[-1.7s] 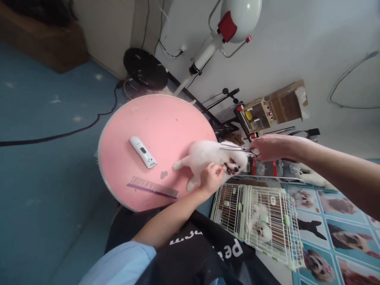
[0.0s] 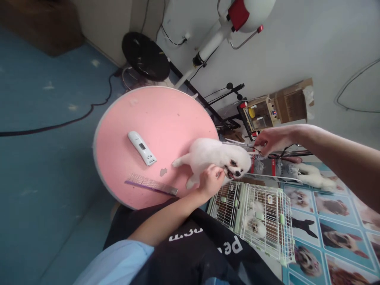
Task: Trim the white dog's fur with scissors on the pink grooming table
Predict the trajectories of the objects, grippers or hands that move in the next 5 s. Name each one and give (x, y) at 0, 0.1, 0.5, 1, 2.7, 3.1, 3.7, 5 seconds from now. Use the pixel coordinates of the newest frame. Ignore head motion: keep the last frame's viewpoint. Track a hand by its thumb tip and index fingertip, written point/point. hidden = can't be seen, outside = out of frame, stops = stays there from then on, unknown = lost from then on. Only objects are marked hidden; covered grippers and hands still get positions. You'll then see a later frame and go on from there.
steel grooming scissors: (245, 146) (244, 146) (241, 148) (240, 148) hidden hidden (222, 181) (225, 179)
fluffy white dog: (213, 158) (213, 159) (213, 158) (213, 158) (219, 162) stops
left hand: (222, 171)/(223, 176) (222, 171)/(223, 176) (222, 168)/(223, 172) (222, 168)/(224, 173) (214, 162)/(214, 166) (215, 160)/(215, 163) stops
right hand: (264, 151)/(261, 148) (265, 153)/(261, 152) (262, 156)/(257, 153) (262, 154)/(258, 151) (211, 216)/(215, 208) unknown

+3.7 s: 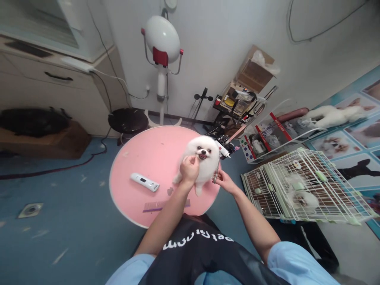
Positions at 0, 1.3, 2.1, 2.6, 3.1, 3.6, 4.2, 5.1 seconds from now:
steel grooming scissors: (217, 172) (218, 169) (216, 172) (222, 170) (230, 167) (202, 139) (207, 136) (197, 141)
left hand: (195, 157)/(197, 160) (194, 157)/(195, 160) (194, 157)/(196, 160) (198, 160)/(200, 162) (201, 161)/(204, 166) (205, 163)/(209, 166) stops
right hand: (212, 180)/(213, 174) (212, 179)/(213, 172) (210, 180)/(213, 174) (184, 207)/(185, 199) (227, 183)/(226, 174) (218, 135)/(213, 136) (213, 133)/(214, 131) (207, 138)/(207, 140)

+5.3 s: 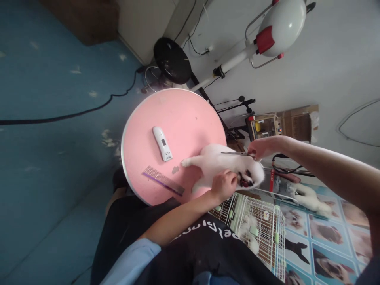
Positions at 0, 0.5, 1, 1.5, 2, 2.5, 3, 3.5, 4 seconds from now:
steel grooming scissors: (242, 154) (240, 152) (269, 170) (195, 240) (157, 283) outside hidden hidden hidden
fluffy white dog: (223, 165) (223, 166) (215, 170) stops
right hand: (258, 160)/(254, 161) (255, 158)/(251, 158) (266, 188)/(266, 176) (192, 270)/(197, 247) outside/(144, 275) unknown

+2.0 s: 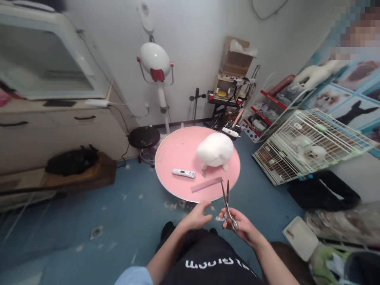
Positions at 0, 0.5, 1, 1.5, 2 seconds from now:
steel grooming scissors: (227, 208) (177, 228) outside (53, 268) (36, 245)
left hand: (211, 217)/(214, 211) (173, 228)/(168, 237) (104, 280)/(96, 280) (37, 266)/(50, 260) (58, 235)/(55, 237)
right hand: (232, 224)/(223, 212) (164, 245)/(171, 228) outside (21, 277)/(63, 254) (5, 255)/(46, 236)

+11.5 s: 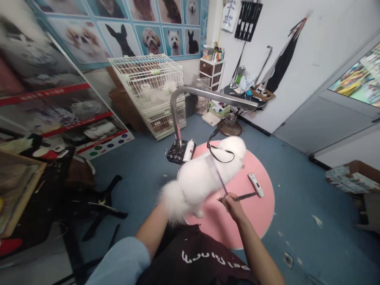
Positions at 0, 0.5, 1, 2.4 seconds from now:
steel grooming scissors: (239, 198) (244, 214) (278, 235) (253, 204)
purple metal comb: (220, 177) (224, 184) (270, 199) (242, 179)
black grooming loop leash: (220, 151) (220, 151) (220, 151) (226, 111)
right hand: (227, 193)/(230, 202) (228, 206)/(230, 215) (262, 215)/(256, 221) (243, 195)/(239, 201)

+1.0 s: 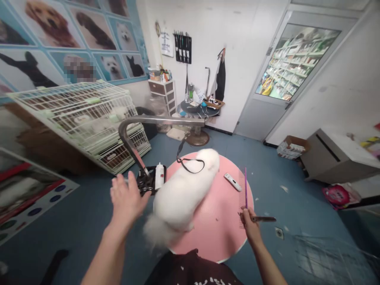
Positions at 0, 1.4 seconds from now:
steel grooming scissors: (259, 219) (234, 201)
purple metal comb: (245, 190) (218, 183)
black grooming loop leash: (189, 162) (182, 130)
left hand: (159, 187)/(155, 180) (190, 109)/(189, 109)
right hand: (243, 208)/(241, 216) (223, 197)/(222, 204)

